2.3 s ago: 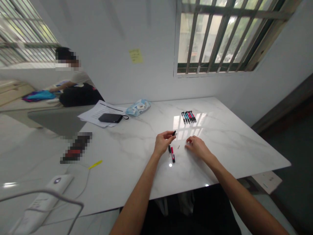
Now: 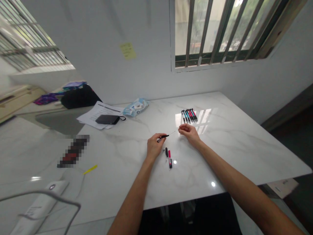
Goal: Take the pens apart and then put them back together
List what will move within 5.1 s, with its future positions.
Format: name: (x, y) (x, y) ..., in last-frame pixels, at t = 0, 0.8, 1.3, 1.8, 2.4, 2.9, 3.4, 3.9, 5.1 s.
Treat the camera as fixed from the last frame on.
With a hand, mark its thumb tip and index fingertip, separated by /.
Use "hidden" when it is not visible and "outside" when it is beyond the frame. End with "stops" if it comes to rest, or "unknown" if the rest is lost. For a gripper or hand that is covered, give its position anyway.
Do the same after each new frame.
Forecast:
white and black pen: (161, 138) (166, 139) (163, 138) (163, 138) (171, 139) stops
black pen grip section: (166, 136) (170, 137) (184, 127) (181, 131) (177, 136) stops
left hand: (165, 138)/(167, 135) (171, 139)/(172, 137) (166, 137)/(167, 135) (166, 137)/(167, 136) (170, 140)/(172, 138) stops
right hand: (179, 131)/(180, 128) (174, 138)/(174, 133) (181, 129)/(182, 127) (180, 133)/(178, 131) (175, 138)/(175, 138) (178, 137)/(178, 138) (178, 138)/(179, 139) (178, 136)/(179, 140) (178, 135)/(177, 135)

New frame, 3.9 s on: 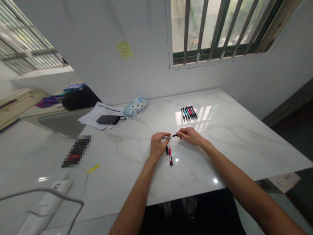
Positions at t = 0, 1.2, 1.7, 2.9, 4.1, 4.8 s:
white and black pen: (170, 136) (171, 135) (199, 113) (196, 112) stops
black pen grip section: (175, 135) (176, 134) (202, 117) hidden hidden hidden
black pen grip section: (167, 150) (167, 150) (167, 150) (167, 150) (164, 134) (162, 134)
left hand: (170, 137)/(171, 136) (169, 137)/(169, 130) (165, 136)/(168, 134) (159, 136)/(163, 132) (166, 136)/(165, 133) (164, 135)/(164, 134)
right hand: (177, 134)/(179, 137) (178, 133)/(176, 133) (203, 117)/(203, 115) (169, 156)/(162, 146) (164, 141)/(160, 131) (170, 133)/(170, 131)

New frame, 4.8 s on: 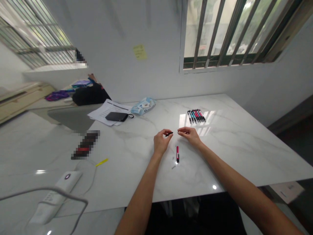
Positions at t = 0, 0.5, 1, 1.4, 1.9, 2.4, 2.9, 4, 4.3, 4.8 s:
red pen barrel: (178, 154) (178, 154) (178, 154) (178, 154) (178, 154) (178, 154) (178, 154) (178, 151) (178, 137) (172, 136)
black pen grip section: (169, 134) (172, 135) (172, 136) (172, 135) (173, 136) (173, 135) (168, 133) (162, 132) (167, 132) (168, 132)
small metal spring: (174, 167) (174, 167) (174, 167) (174, 167) (174, 167) (174, 167) (199, 177) (172, 143) stops
left hand: (172, 134)/(172, 133) (175, 136)/(175, 134) (176, 137)/(175, 135) (176, 137)/(176, 135) (177, 137)/(176, 135) (177, 135)/(175, 134) (174, 133)/(172, 131) (167, 130)/(162, 129) (174, 132)/(173, 131) (174, 133)/(175, 134)
right hand: (178, 133)/(178, 131) (177, 134)/(176, 133) (178, 132)/(178, 136) (178, 134)/(179, 137) (178, 134)/(179, 139) (179, 131)/(180, 141) (198, 177)/(197, 181) (180, 162)/(174, 145) (180, 146)/(175, 129) (176, 147)/(173, 132)

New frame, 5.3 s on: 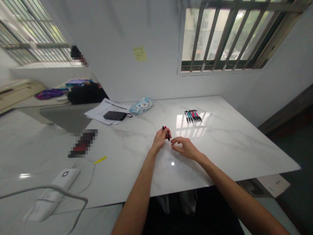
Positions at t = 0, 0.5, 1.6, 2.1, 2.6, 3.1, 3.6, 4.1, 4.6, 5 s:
red pen barrel: (168, 133) (173, 133) (166, 128) (168, 131) (164, 130) (172, 134) (173, 136) stops
black pen grip section: (165, 131) (171, 132) (162, 128) (166, 131) (162, 130) (169, 136) (170, 137) stops
thin pen refill: (174, 153) (174, 153) hidden (172, 124) (168, 123) (177, 125) (178, 127) stops
small metal spring: (170, 140) (170, 140) (170, 140) (170, 140) (170, 140) (179, 122) (180, 123) (178, 125) hidden hidden
left hand: (169, 127)/(170, 132) (175, 133)/(176, 136) (166, 127)/(168, 128) (171, 129)/(173, 130) (166, 129)/(168, 128) (174, 133)/(175, 134) (175, 136)/(176, 139) stops
right hand: (172, 147)/(171, 147) (177, 130)/(174, 129) (179, 134)/(175, 134) (175, 120)/(173, 121) (170, 138)/(169, 138) (181, 123)/(179, 122) (181, 123)/(180, 120) (178, 126)/(178, 122) (179, 125)/(178, 122) (173, 135)/(173, 134)

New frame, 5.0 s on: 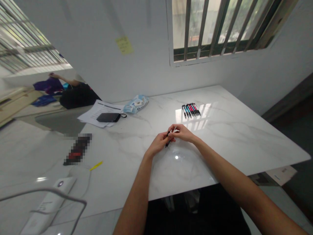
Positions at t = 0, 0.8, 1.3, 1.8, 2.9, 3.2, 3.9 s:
red pen barrel: (169, 136) (159, 131) (160, 131) (160, 131) (163, 133) stops
black pen grip section: (168, 135) (177, 125) (177, 126) (176, 126) (170, 131) stops
left hand: (174, 135)/(175, 139) (163, 131)/(163, 130) (164, 132)/(164, 130) (164, 132)/(164, 131) (167, 132)/(168, 132) stops
right hand: (169, 135)/(169, 133) (175, 127)/(173, 121) (176, 128)/(173, 124) (176, 128)/(172, 125) (173, 129)/(174, 131) stops

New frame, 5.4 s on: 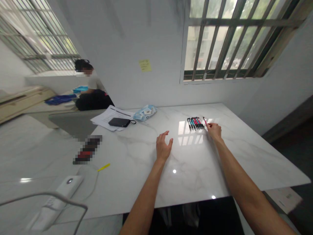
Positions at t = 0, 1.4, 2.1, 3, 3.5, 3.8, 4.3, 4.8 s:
gray and black pen: (189, 124) (180, 124) (175, 135) (170, 130) (171, 131) (178, 134) (177, 138) (176, 138)
left hand: (171, 139)/(169, 131) (172, 136)/(173, 130) (175, 138)/(175, 136) (171, 130)/(172, 132) (172, 133)/(174, 133) (178, 139)/(177, 138) (179, 139)/(179, 139) (179, 140)/(176, 138)
right hand: (207, 125)/(207, 125) (185, 128)/(185, 130) (178, 134)/(178, 136) (179, 136)/(177, 132) (179, 132)/(183, 136) (176, 132)/(183, 138) (177, 134)/(175, 132) (178, 135)/(177, 129)

